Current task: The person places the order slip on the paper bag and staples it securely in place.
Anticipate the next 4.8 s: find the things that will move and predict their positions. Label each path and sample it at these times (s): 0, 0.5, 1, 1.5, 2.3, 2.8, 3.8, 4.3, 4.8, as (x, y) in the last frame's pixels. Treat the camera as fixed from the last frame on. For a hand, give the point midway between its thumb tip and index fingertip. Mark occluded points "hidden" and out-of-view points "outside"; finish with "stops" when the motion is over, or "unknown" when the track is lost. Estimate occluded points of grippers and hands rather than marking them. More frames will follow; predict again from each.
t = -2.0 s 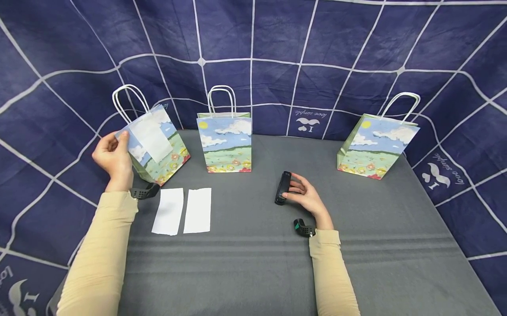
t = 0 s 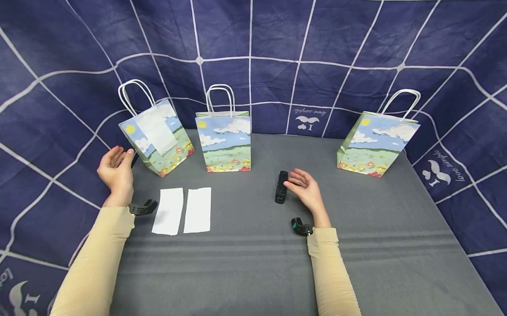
landscape-print paper bag: (225, 142) (225, 142) (225, 142) (225, 142) (225, 142) (225, 143) (231, 152) (234, 154) (236, 160)
white paper order slip: (168, 212) (168, 212) (168, 212) (168, 212) (170, 214) (172, 211) (169, 206) (170, 199) (179, 190)
left hand: (117, 147) (133, 169) (148, 184) (152, 191) (155, 194) (153, 193) (144, 189) (148, 179) (164, 168)
right hand: (289, 177) (283, 169) (272, 158) (259, 147) (249, 142) (246, 142) (252, 151) (256, 154) (259, 160)

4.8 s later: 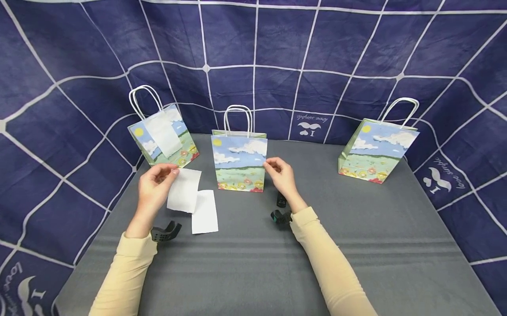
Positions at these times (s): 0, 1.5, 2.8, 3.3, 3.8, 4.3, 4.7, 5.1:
landscape-print paper bag: (239, 162) (245, 176) (252, 188) (254, 194) (258, 197) stops
white paper order slip: (184, 190) (232, 178) (244, 186) (249, 192) (256, 192) stops
left hand: (170, 169) (218, 165) (230, 166) (236, 172) (240, 174) (244, 176) (235, 172) (241, 178)
right hand: (261, 163) (269, 179) (275, 186) (271, 181) (270, 175) stops

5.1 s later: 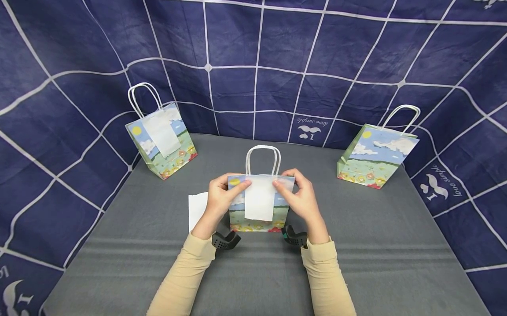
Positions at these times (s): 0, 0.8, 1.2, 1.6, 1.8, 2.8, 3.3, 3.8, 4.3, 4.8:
black stapler: (286, 203) (286, 203) (292, 190) (292, 188) (294, 187) (300, 175) (312, 161) (303, 151) (282, 155) (270, 160)
right hand: (277, 182) (288, 180) (283, 185) (284, 185) (287, 181) (301, 168) (308, 156) (296, 145) (275, 152) (262, 159)

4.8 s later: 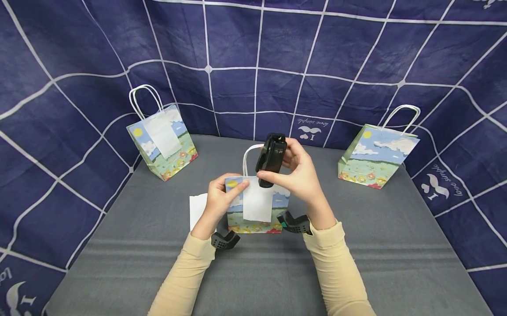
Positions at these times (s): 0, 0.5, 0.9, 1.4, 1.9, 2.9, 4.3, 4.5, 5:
white paper order slip: (257, 200) (258, 201) (258, 201) (258, 201) (257, 203) (258, 204) (261, 211) stops
black stapler: (271, 160) (261, 165) (259, 166) (259, 166) (258, 167) (258, 169) (262, 173) stops
left hand: (242, 182) (242, 182) (242, 182) (242, 183) (245, 184) (246, 185) (252, 191) stops
right hand: (263, 159) (253, 164) (251, 167) (251, 167) (250, 167) (259, 161) (264, 190) stops

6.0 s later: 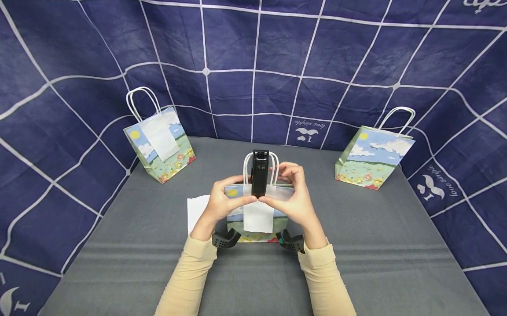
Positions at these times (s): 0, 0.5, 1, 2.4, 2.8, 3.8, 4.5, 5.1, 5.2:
landscape-print paper bag: (258, 212) (258, 212) (258, 212) (245, 184) (240, 176) (219, 157) (215, 150) stops
white paper order slip: (258, 212) (260, 211) (261, 208) (245, 179) (241, 171) (220, 151) (216, 144) stops
black stapler: (260, 173) (262, 174) (265, 173) (294, 170) (301, 173) (310, 182) (307, 193) (305, 197) (306, 197)
left hand: (249, 190) (250, 191) (245, 191) (215, 167) (210, 160) (190, 142) (188, 134) (184, 135) (183, 135)
right hand: (269, 188) (264, 183) (268, 178) (296, 173) (304, 176) (317, 180) (312, 187) stops

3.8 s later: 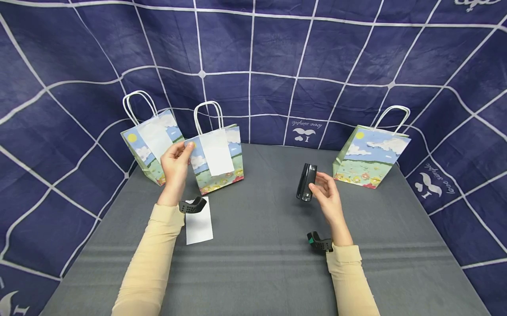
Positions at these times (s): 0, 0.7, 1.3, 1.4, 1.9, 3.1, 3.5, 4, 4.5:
black stapler: (307, 182) (304, 193) (303, 197) (303, 197) (302, 202) stops
left hand: (186, 144) (184, 136) (180, 137) (180, 137) (175, 147) (173, 187) (177, 198) (180, 203) (181, 204)
right hand: (313, 180) (310, 187) (308, 190) (308, 190) (310, 190) (353, 178) (373, 173) (394, 170) (394, 167)

